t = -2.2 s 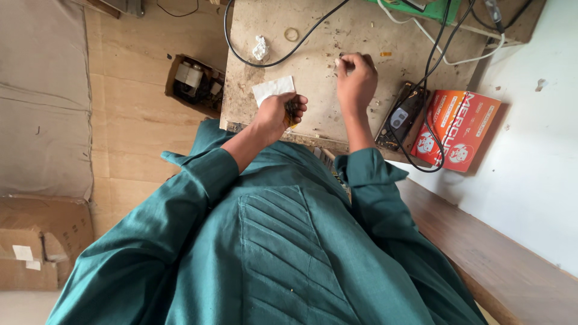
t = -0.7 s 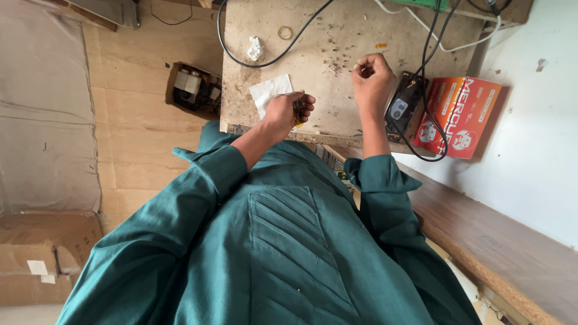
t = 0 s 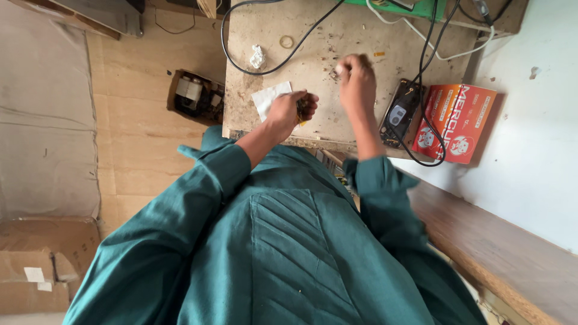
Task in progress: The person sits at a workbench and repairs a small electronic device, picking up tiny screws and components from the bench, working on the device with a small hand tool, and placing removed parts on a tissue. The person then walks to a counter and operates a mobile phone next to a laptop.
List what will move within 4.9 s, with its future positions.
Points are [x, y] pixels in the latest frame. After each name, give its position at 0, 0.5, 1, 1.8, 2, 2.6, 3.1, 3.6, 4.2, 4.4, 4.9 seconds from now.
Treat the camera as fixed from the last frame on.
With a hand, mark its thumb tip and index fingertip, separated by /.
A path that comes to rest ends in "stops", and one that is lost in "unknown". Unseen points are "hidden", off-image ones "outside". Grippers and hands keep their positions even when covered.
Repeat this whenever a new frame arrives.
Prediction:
bunch of dark and yellow electronic scraps: [303, 108] [309, 113] [292, 116] [279, 135] [271, 135] [250, 130] [255, 134] [255, 131] [261, 128] [259, 127] [255, 127]
left hand: [302, 91]/[314, 101] [310, 96]/[320, 107] [293, 97]/[303, 108] [280, 116]/[289, 127] [270, 117]/[281, 127] [246, 113]/[259, 120] [251, 115]/[264, 123] [253, 112]/[265, 120] [259, 109]/[271, 118] [258, 109]/[269, 118] [253, 108]/[265, 116]
right hand: [338, 64]/[341, 63] [329, 86]/[331, 82] [336, 53]/[341, 55] [296, 95]/[297, 91] [299, 89]/[303, 84] [298, 95]/[296, 93] [290, 106]/[292, 103] [289, 111]/[291, 110] [318, 81]/[319, 78] [303, 65]/[307, 64] [283, 99]/[286, 98]

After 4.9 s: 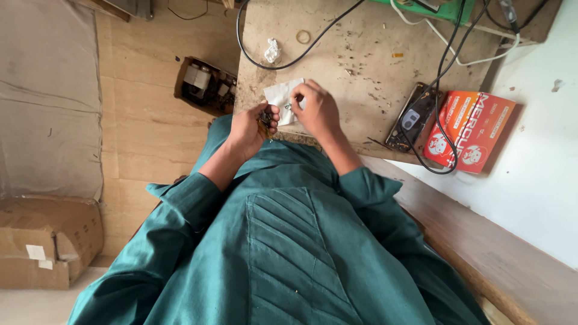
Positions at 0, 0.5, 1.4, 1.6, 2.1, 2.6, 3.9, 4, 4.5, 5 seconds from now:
bunch of dark and yellow electronic scraps: [265, 122] [267, 125] [262, 127] [262, 129] [260, 129] [262, 130] [312, 112] [311, 112] [323, 111] [317, 106]
left hand: [263, 103]/[275, 112] [267, 106]/[278, 116] [262, 109]/[272, 119] [261, 110]/[272, 120] [260, 111]/[271, 121] [261, 112]/[272, 121] [316, 95]/[327, 106] [316, 93]/[327, 104] [327, 92]/[337, 105] [321, 88]/[332, 99]
right hand: [296, 95]/[298, 94] [384, 28]/[385, 27] [356, 82]/[355, 77] [361, 77]/[362, 73] [362, 67]/[365, 64] [371, 70]/[375, 68] [364, 80]/[369, 80] [365, 81]/[370, 81] [349, 89]/[353, 85] [352, 82]/[356, 83]

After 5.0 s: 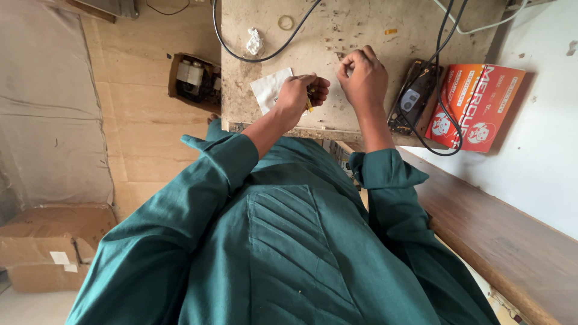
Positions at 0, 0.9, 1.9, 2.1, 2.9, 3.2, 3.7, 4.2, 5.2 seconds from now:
bunch of dark and yellow electronic scraps: [310, 95] [313, 93] [297, 96] [300, 104] hidden hidden hidden hidden hidden
left hand: [312, 75]/[325, 86] [314, 74]/[324, 83] [296, 77]/[309, 86] [298, 83]/[310, 88] [182, 92]/[197, 92] [162, 78]/[180, 84] [186, 102]/[187, 84] [220, 92]/[227, 86] [258, 96]/[266, 94]
right hand: [344, 65]/[348, 66] [323, 91]/[325, 88] [334, 42]/[336, 44] [306, 98]/[307, 94] [281, 127]/[277, 125] [311, 125]/[307, 121] [331, 105]/[333, 101] [333, 43]/[334, 38] [323, 48]/[326, 46]

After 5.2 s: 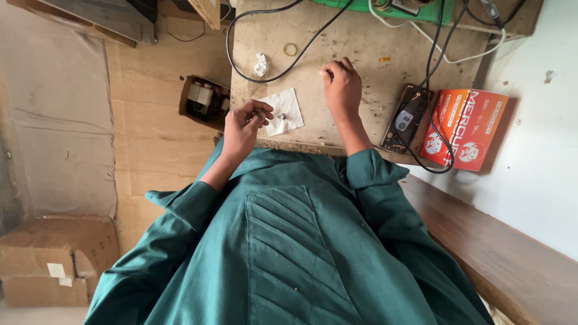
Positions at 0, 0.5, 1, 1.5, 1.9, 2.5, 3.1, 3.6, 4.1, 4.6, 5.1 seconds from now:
left hand: [263, 113]/[270, 111] [271, 117]/[277, 115] [266, 123]/[272, 122] [190, 137]/[197, 133] [182, 140]/[189, 138] [214, 139]/[220, 138] [244, 143]/[249, 141] [272, 131]/[277, 129] [283, 136]/[287, 134] [275, 134]/[280, 132] [301, 136]/[308, 135]
right hand: [323, 72]/[327, 70] [348, 93]/[345, 87] [316, 123]/[314, 122] [220, 145]/[217, 142] [308, 123]/[309, 120] [363, 124]/[366, 122] [341, 75]/[344, 77] [352, 81]/[356, 81] [342, 118]/[345, 114] [343, 79]/[345, 79] [346, 89]/[348, 86]

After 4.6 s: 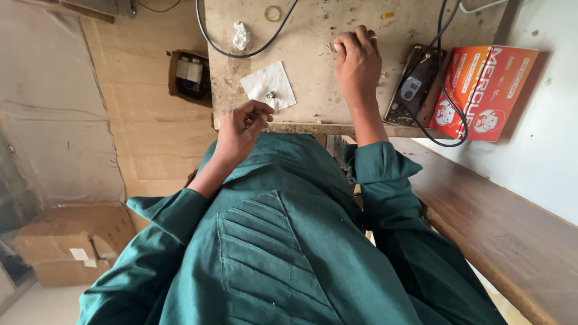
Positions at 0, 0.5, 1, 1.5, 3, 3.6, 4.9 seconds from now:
left hand: [265, 116]/[270, 113] [294, 116]/[302, 114] [278, 116]/[285, 114] [290, 95]/[301, 101] [267, 130]/[275, 134] [262, 129]/[271, 132] [275, 121]/[285, 129]
right hand: [339, 45]/[340, 45] [342, 56]/[345, 53] [339, 51]/[341, 49] [299, 110]/[297, 107] [351, 82]/[356, 79] [327, 100]/[331, 99] [305, 124]/[308, 121]

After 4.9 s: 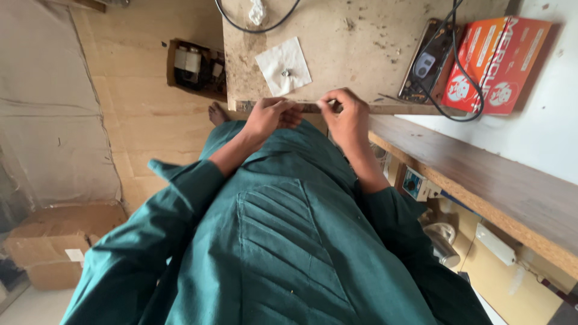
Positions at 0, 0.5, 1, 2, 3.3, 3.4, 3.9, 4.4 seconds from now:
small clump of dark debris bits: hidden hidden hidden hidden [261, 112] [260, 112] [252, 112] [249, 112]
left hand: [288, 101]/[298, 110] [288, 106]/[297, 119] [298, 102]/[309, 111] [301, 83]/[316, 98] [263, 98]/[271, 108] [264, 98]/[271, 109] [257, 96]/[261, 109] [248, 95]/[257, 109]
right hand: [320, 103]/[324, 100] [331, 99]/[340, 100] [309, 117]/[313, 115] [318, 105]/[320, 102] [385, 95]/[388, 96] [387, 97]/[389, 99] [391, 81]/[391, 79] [413, 43]/[418, 32]

